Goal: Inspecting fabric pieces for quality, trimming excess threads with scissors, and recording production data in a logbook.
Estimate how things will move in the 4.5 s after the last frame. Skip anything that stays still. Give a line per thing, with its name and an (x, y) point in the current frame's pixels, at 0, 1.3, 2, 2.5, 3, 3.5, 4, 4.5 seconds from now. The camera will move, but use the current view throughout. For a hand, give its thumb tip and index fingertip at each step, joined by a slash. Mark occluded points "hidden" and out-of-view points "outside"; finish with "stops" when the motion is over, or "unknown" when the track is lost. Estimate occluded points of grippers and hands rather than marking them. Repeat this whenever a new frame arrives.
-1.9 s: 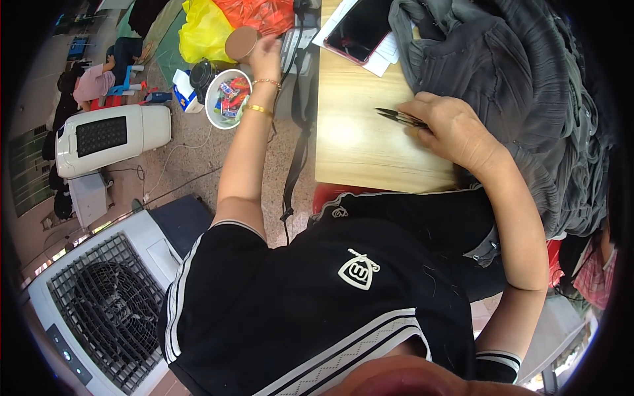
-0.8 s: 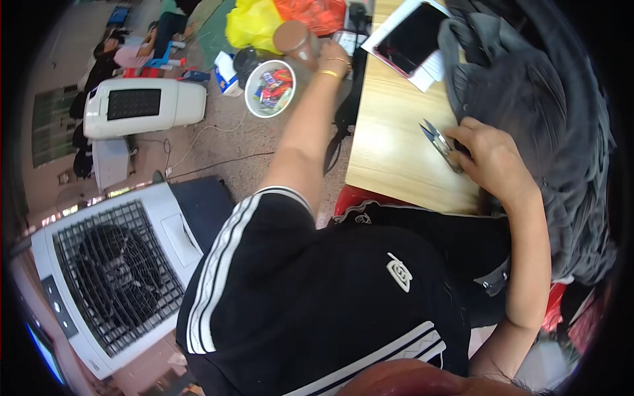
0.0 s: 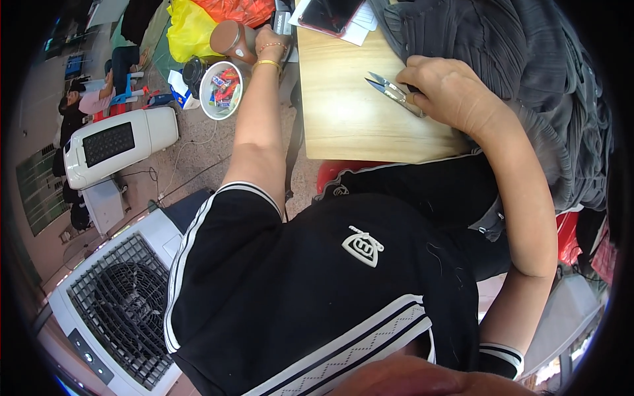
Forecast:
small gray logbook: (282, 25) (503, 90) (495, 97) (468, 80) (477, 93) (485, 94) (521, 85) (502, 109)
left hand: (286, 35)/(274, 31) (490, 74)/(498, 72) (465, 52)/(490, 73) (439, 59)/(474, 67) (437, 58)/(475, 65) (468, 61)/(488, 68) (509, 89)/(526, 85) (455, 61)/(482, 66)
right hand: (416, 87)/(406, 82) (531, 129)/(548, 96) (455, 168)/(508, 92) (454, 170)/(491, 91) (475, 156)/(500, 108) (492, 159)/(507, 115) (530, 132)/(547, 110) (537, 141)/(558, 118)

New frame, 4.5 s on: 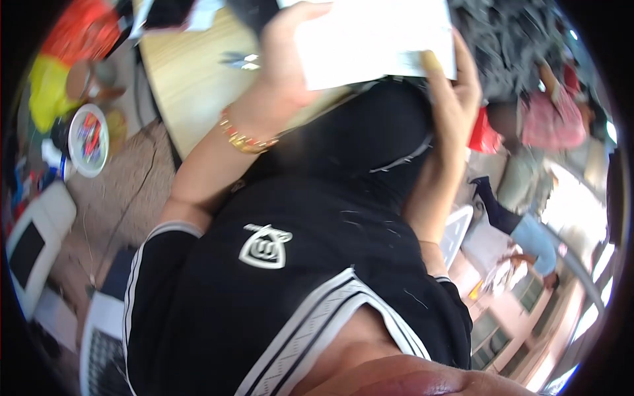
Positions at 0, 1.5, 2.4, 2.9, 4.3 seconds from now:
small gray logbook: (374, 40) (337, 35) (357, 32) (369, 36) (373, 31)
black pen: hidden (357, 38) (384, 2) (389, 5) (390, 3)
left hand: (312, 6)/(344, 4) (329, 34)/(319, 4) (361, 77)/(347, 45) (369, 77)/(349, 45) (371, 71)/(353, 46)
right hand: (422, 57)/(441, 31) (350, 47)/(361, 28) (373, 35)/(379, 49) (374, 40)/(367, 35) (374, 46)/(370, 32)

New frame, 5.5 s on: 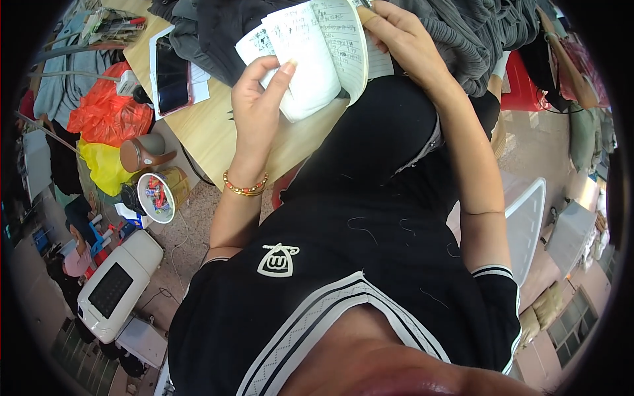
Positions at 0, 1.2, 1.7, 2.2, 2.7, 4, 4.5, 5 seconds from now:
small gray logbook: (315, 54) (312, 53) (330, 40) (347, 43) (378, 43) (368, 43) stops
black pen: (365, 5) (386, 10) (413, 15) (440, 24) (549, 59) (445, 68) (437, 62) (440, 64)
left hand: (290, 66)/(293, 64) (267, 71)/(271, 65) (270, 35)/(274, 29) (262, 37)/(271, 27) (305, 26)/(314, 21) (303, 31)/(311, 23) (312, 31)/(320, 23) (313, 31)/(319, 22)
right hand: (358, 12)/(351, 25) (357, 12)/(351, 16) (379, 12)/(379, 4) (420, 19)/outside (505, 27)/(493, 13) (396, 52)/(396, 45) (393, 51)/(392, 45) (394, 47)/(394, 45)

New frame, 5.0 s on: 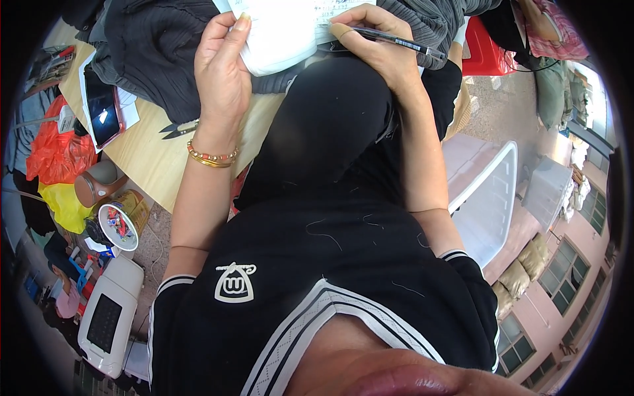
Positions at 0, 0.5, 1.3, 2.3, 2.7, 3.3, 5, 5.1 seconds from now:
small gray logbook: (302, 27) (295, 24) (285, 21) (279, 9) outside outside (299, 23) (299, 26)
black pen: (391, 39) (385, 37) (382, 37) (372, 30) (418, 44) (420, 32) (390, 40) (388, 38)
left hand: (236, 23)/(244, 12) (233, 24)/(240, 13) (226, 24)/(232, 13) (223, 21)/(222, 14) (274, 15)/(279, 15) (287, 5)/(289, 5) (244, 19)/(248, 11) (243, 19)/(248, 10)
right hand: (335, 26)/(335, 23) (329, 27)/(331, 22) (324, 28)/(326, 24) (327, 25)/(325, 18) (369, 29)/(365, 24) (377, 18)/(372, 12) (342, 32)/(340, 28) (341, 30)/(335, 24)

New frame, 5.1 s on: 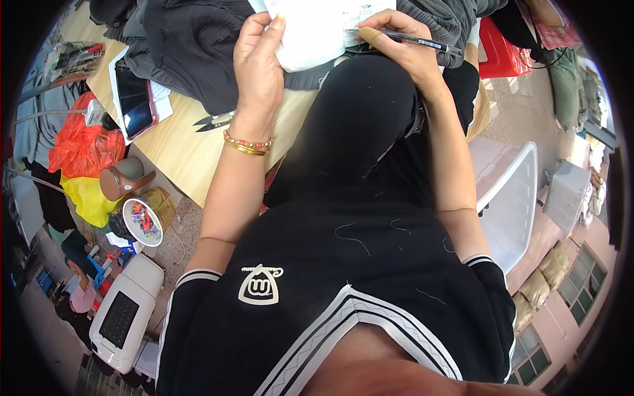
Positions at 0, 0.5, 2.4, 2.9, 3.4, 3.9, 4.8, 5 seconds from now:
black pen: (408, 39) (407, 36) (416, 40) (416, 40) (417, 41) (418, 41) (427, 49) (426, 46)
right hand: (365, 32)/(359, 26) (358, 29)/(361, 28) (367, 28)/(371, 27) (366, 31)/(367, 27) (368, 30)/(367, 25) (368, 28)/(368, 25) (376, 31)/(377, 29) (373, 30)/(374, 28)

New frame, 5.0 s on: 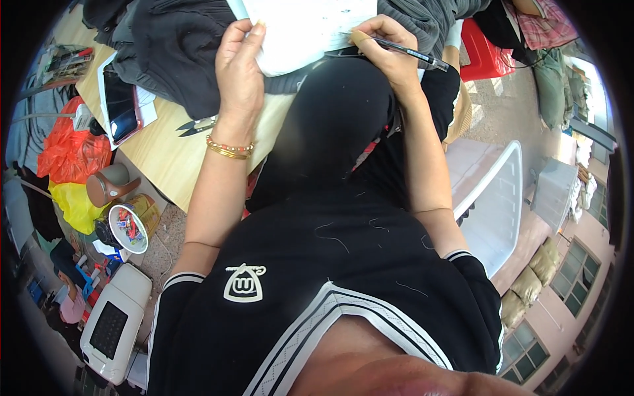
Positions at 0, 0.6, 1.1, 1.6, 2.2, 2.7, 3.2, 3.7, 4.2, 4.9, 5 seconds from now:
small gray logbook: (307, 28) (309, 32) (309, 26) (307, 26) (309, 21) (312, 24) (309, 9) (324, 20) (320, 8) (328, 9) (317, 5)
black pen: (404, 49) (402, 48) (403, 48) (398, 47) (422, 62) (423, 66) (426, 63) (415, 66) (386, 54) (390, 58) (386, 52)
left hand: (256, 25)/(261, 19) (257, 27)/(262, 19) (257, 26)/(262, 20) (255, 27)/(260, 20) (270, 34)/(269, 20) (280, 37)/(265, 33) (274, 36)/(264, 30) (285, 42)/(284, 37) (284, 35)/(291, 26) (306, 39)/(292, 34) (288, 35)/(280, 36)
right hand: (353, 36)/(354, 34) (351, 35)/(352, 33) (353, 35)/(353, 32) (351, 36)/(351, 33) (386, 21)/(367, 10) (389, 25)/(371, 12) (384, 22)/(375, 13) (386, 31)/(371, 24) (342, 38)/(324, 25) (343, 46)/(324, 28) (335, 40)/(318, 25)

